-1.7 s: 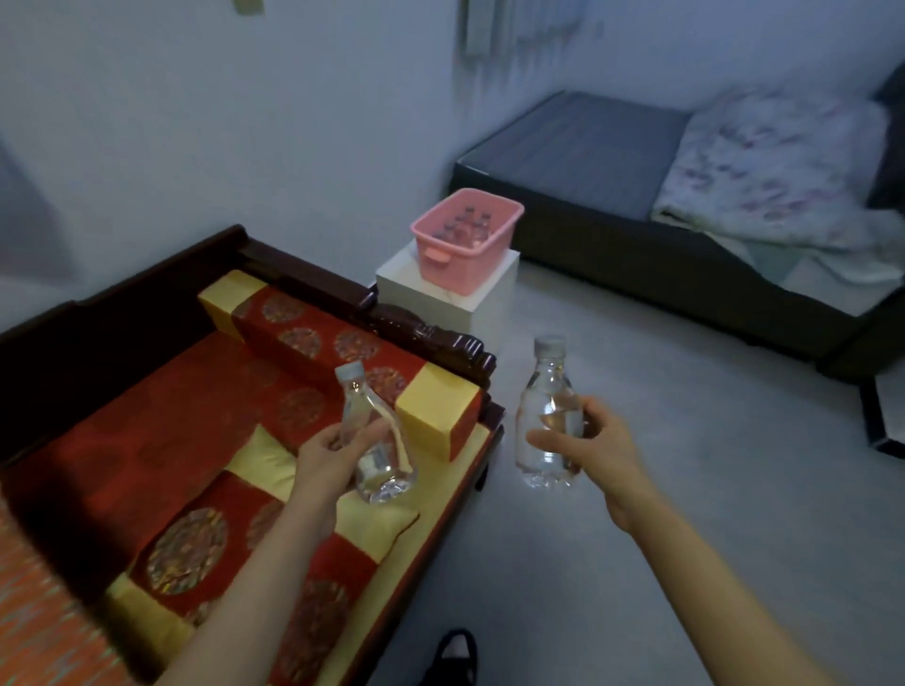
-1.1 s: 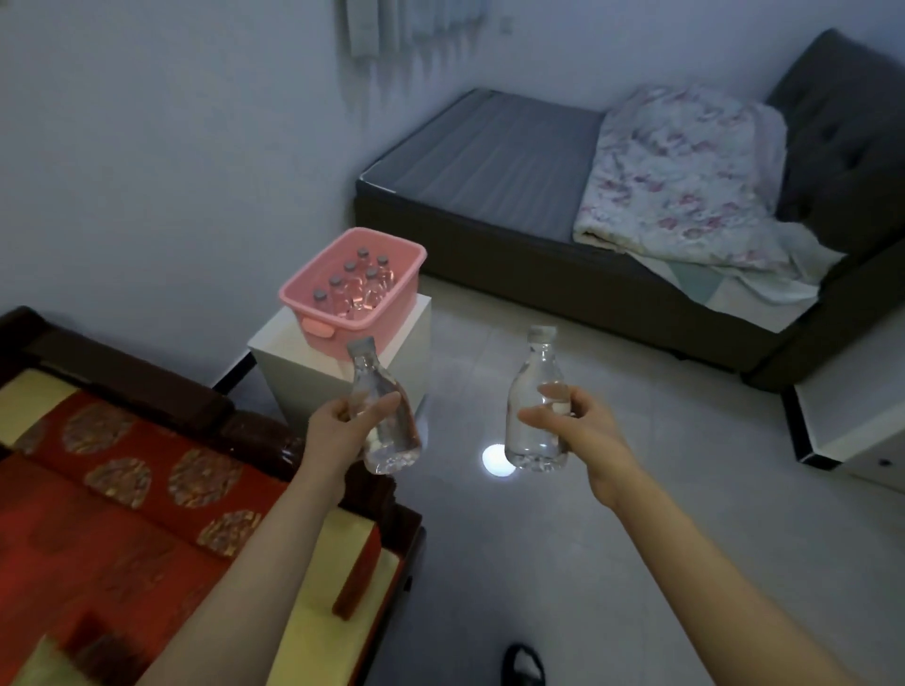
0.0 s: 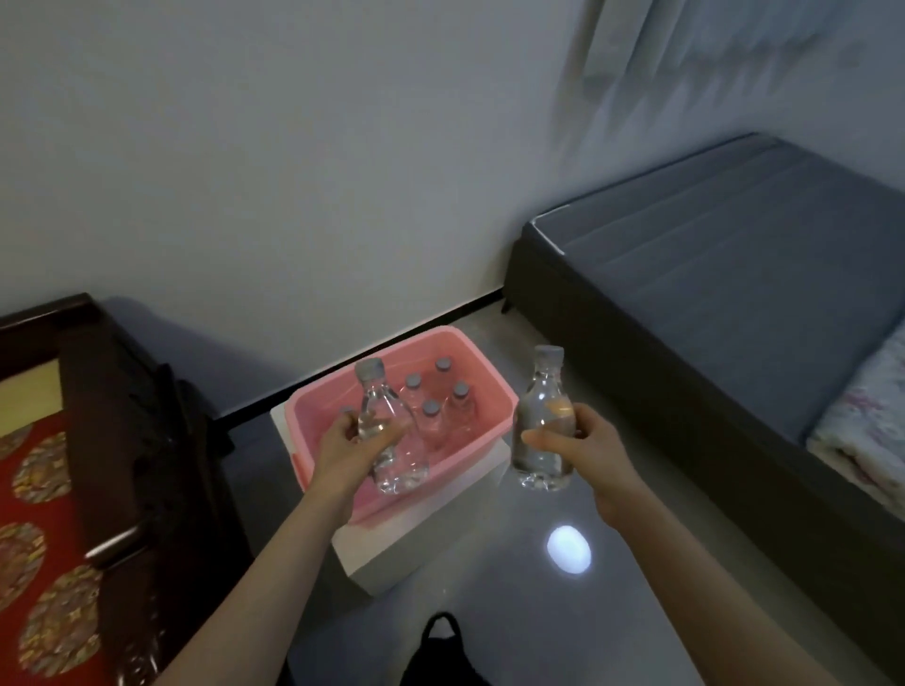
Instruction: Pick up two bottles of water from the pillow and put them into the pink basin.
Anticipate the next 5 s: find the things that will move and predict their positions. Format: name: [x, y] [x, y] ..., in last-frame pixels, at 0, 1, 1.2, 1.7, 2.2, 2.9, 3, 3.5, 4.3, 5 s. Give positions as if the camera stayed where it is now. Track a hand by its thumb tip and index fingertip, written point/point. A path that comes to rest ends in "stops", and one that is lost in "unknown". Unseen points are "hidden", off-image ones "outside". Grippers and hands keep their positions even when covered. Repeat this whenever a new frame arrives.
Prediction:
clear water bottle with grey cap: [390, 431] [367, 429] [364, 444] [365, 449] [369, 436] [368, 423] [368, 423] hidden hidden hidden
clear water bottle with grey cap: [544, 424] [399, 408] [391, 427] [390, 423] [394, 418] [401, 411] [401, 411] hidden hidden hidden
left hand: [409, 426]/[383, 417] [391, 443]/[361, 428] [380, 454]/[361, 443] [370, 462]/[360, 448] [367, 453]/[366, 436] [293, 336]/[275, 329] [245, 324]/[220, 309] unknown
right hand: [523, 442]/[543, 418] [402, 447]/[392, 410] [404, 457]/[388, 430] [397, 443]/[386, 428] [412, 439]/[404, 425] [343, 310]/[340, 291] [312, 283]/[307, 263] outside unknown

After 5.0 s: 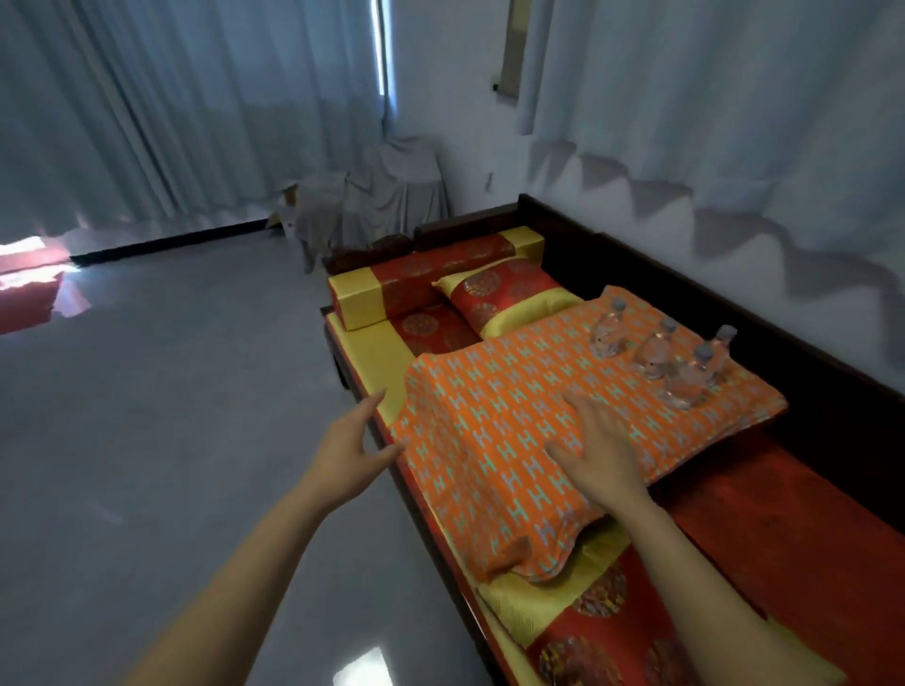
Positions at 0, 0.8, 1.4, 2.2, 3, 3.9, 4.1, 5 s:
clear water bottle with grey cap: [609, 331] [609, 331] [609, 331] [594, 317] [676, 328] outside outside hidden
clear water bottle with grey cap: [689, 379] [689, 379] [689, 379] [676, 359] [777, 404] hidden hidden hidden
left hand: [405, 442]/[382, 384] [520, 302]/[521, 274] [601, 321]/[597, 293] [597, 318]/[605, 302] [674, 332]/[677, 327] outside unknown
right hand: [546, 439]/[565, 393] [638, 373]/[671, 356] [655, 365]/[713, 366] [659, 342]/[685, 344] [738, 379]/[789, 400] unknown

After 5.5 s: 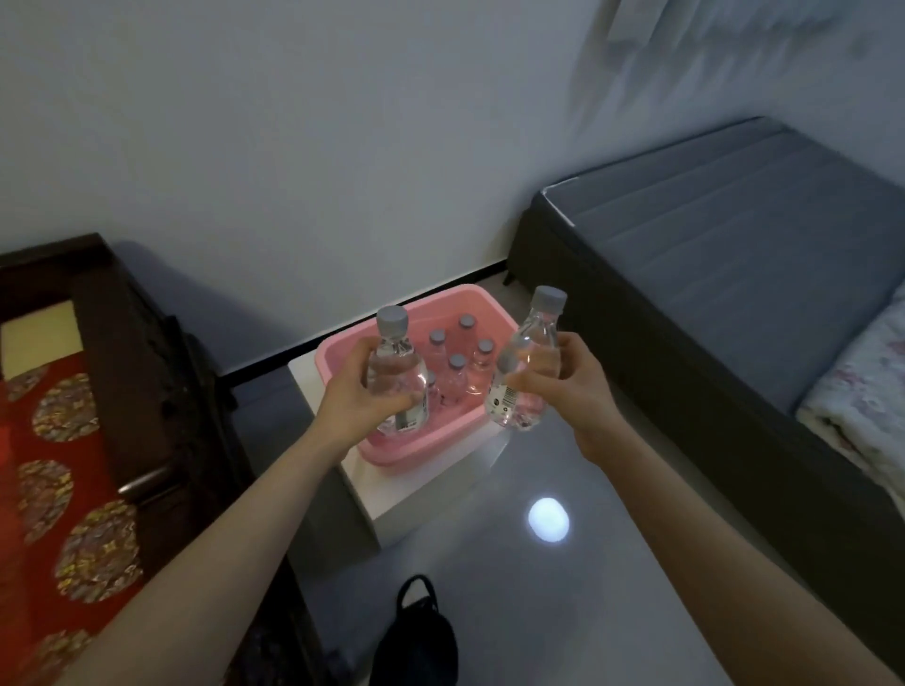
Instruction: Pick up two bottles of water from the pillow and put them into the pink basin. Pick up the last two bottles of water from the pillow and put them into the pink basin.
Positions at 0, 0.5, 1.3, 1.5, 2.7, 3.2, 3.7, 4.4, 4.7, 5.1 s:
clear water bottle with grey cap: [397, 376] [434, 350] [452, 394] [450, 406] [458, 389] [479, 347] hidden hidden hidden hidden
clear water bottle with grey cap: [526, 365] [495, 309] [479, 360] [481, 364] [488, 350] [504, 337] hidden hidden hidden hidden
left hand: [419, 395]/[397, 347] [451, 381]/[433, 332] [458, 401]/[451, 380] [442, 412]/[449, 395] [459, 397]/[456, 383] [381, 280]/[340, 254] outside unknown
right hand: [507, 380]/[531, 344] [488, 351]/[496, 313] [490, 388]/[474, 380] [488, 384]/[481, 381] [490, 374]/[485, 371] [437, 238]/[430, 224] [14, 346]/outside unknown

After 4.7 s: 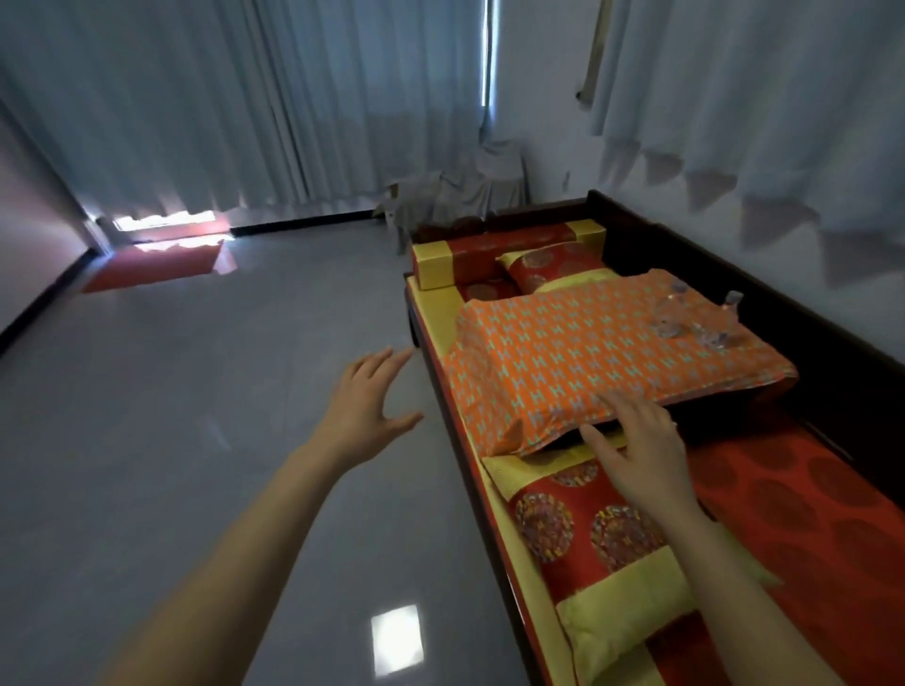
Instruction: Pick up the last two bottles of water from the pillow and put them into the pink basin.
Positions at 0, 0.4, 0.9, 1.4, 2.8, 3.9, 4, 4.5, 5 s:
clear water bottle with grey cap: [672, 313] [672, 313] [672, 313] [672, 313] [641, 308] [703, 337] [709, 363] [706, 574] outside
clear water bottle with grey cap: [720, 324] [720, 324] [720, 324] [720, 324] [703, 322] [689, 356] [682, 385] [624, 670] outside
left hand: [420, 411]/[406, 347] [416, 343]/[409, 302] [484, 282]/[490, 255] [568, 275]/[582, 252] [641, 298]/[648, 291] [685, 319]/[707, 316] [685, 345]/[712, 342] [671, 550]/[723, 558] outside
right hand: [584, 425]/[597, 391] [543, 350]/[556, 330] [574, 312]/[594, 301] [638, 306]/[660, 301] [694, 304]/[712, 305] [724, 321]/[723, 341] [724, 351]/[722, 370] [699, 664]/outside unknown

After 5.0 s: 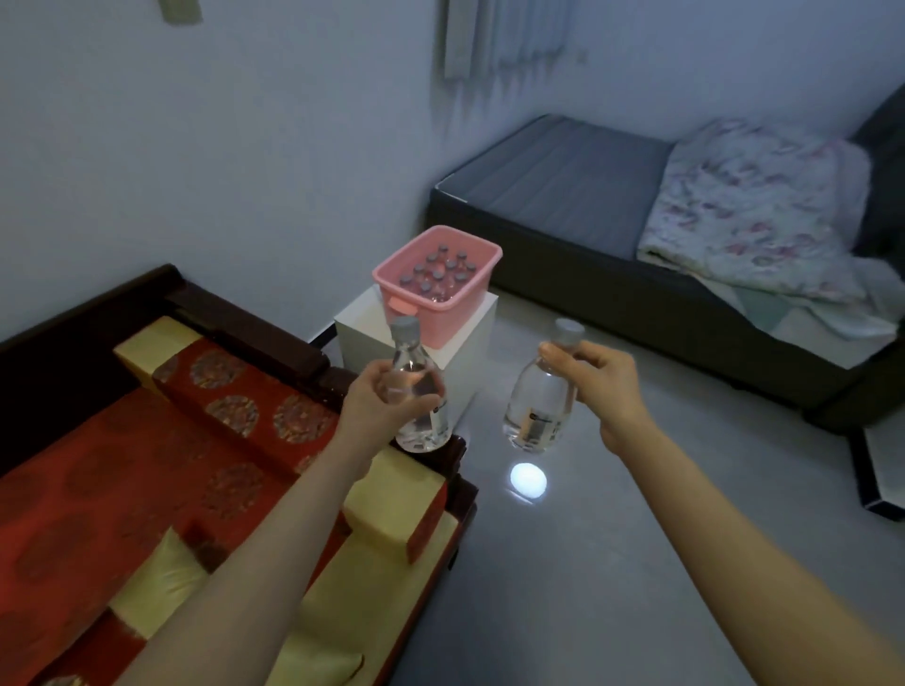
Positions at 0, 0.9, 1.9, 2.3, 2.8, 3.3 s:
clear water bottle with grey cap: [416, 390] [486, 239] [445, 234] [444, 240] [446, 250] [441, 277]
clear water bottle with grey cap: [542, 393] [547, 210] [457, 238] [452, 267] [451, 284] [451, 281]
left hand: [434, 400]/[405, 369] [496, 253]/[467, 244] [447, 252]/[438, 248] [442, 263]/[435, 267] [441, 275]/[439, 277] [437, 300]/[439, 305]
right hand: [541, 346]/[540, 349] [533, 201]/[533, 201] [449, 246]/[453, 243] [452, 275]/[448, 274] [454, 283]/[447, 289] [459, 270]/[447, 275]

